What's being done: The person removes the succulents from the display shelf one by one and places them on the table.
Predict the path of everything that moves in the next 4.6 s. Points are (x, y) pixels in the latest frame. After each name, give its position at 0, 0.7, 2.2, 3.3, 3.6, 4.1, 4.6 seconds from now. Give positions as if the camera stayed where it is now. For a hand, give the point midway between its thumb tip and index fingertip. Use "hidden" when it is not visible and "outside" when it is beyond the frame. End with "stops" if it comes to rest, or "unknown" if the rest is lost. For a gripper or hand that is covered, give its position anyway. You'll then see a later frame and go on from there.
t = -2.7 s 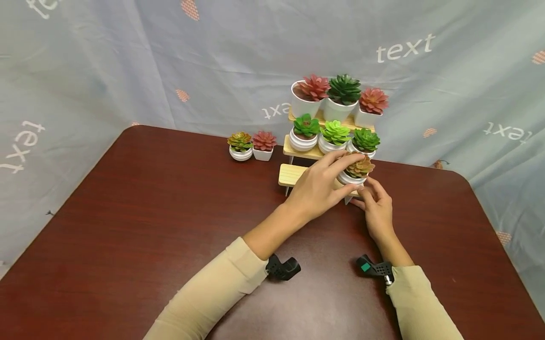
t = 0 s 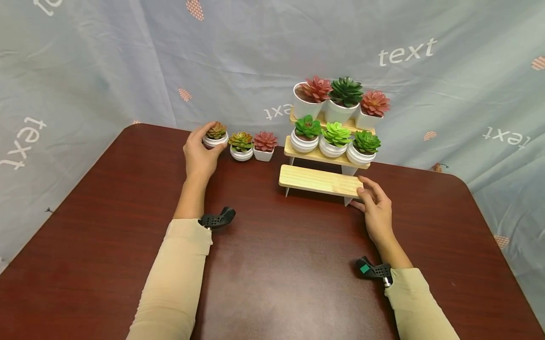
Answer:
left hand: (211, 132) (211, 137) (241, 110) (292, 139) stops

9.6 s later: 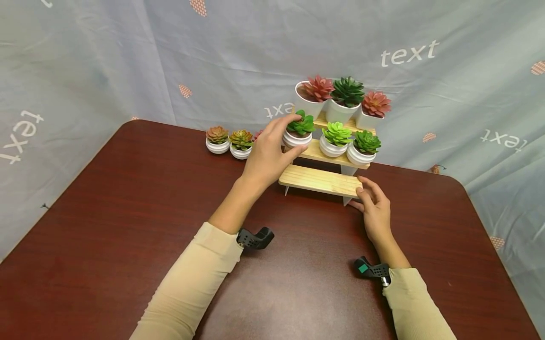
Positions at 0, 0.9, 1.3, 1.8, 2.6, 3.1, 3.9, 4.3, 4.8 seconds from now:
green round-leaf succulent in round white pot: (299, 131) (295, 136) (296, 137) (295, 137) (291, 137) (273, 129) (258, 142) (259, 149) (264, 154)
left hand: (293, 132) (289, 138) (290, 140) (288, 139) (284, 140) (266, 132) (250, 143) (250, 151) (256, 155)

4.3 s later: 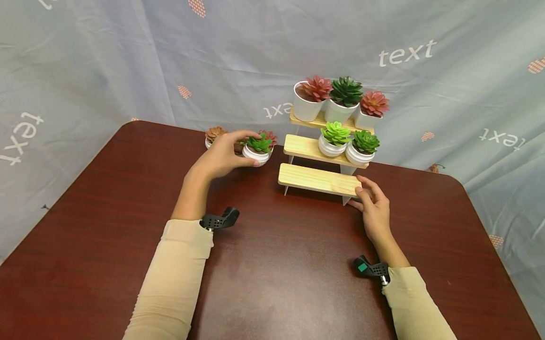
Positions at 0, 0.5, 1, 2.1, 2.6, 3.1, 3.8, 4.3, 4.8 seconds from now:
green round-leaf succulent in round white pot: (258, 149) (263, 154) (266, 157) (265, 164) stops
left hand: (250, 151) (255, 156) (258, 160) (255, 166) (253, 166) (254, 165) (268, 145) (275, 155) (283, 165)

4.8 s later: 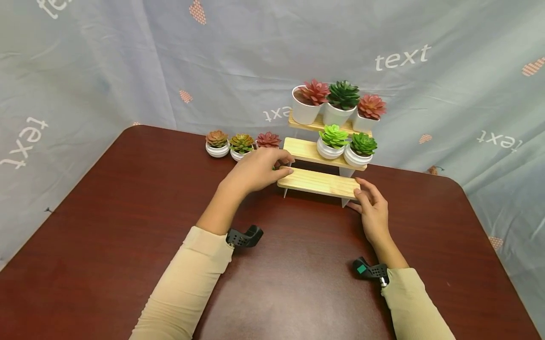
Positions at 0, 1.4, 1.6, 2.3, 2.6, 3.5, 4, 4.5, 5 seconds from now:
lime green succulent in round white pot: (331, 143) (331, 143) (331, 143) (334, 145) (329, 143) (279, 134) (245, 142) (237, 152) (231, 159)
left hand: (282, 167) (319, 145) (327, 144) (326, 143) (322, 141) (273, 136) (238, 141) (229, 152) (224, 158)

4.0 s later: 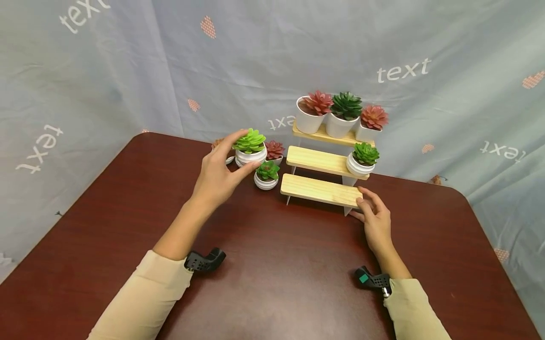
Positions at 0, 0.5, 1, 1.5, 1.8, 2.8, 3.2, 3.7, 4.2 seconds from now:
lime green succulent in round white pot: (250, 149) (242, 159) (236, 165) (238, 169) stops
left hand: (244, 148) (235, 158) (230, 164) (231, 167) stops

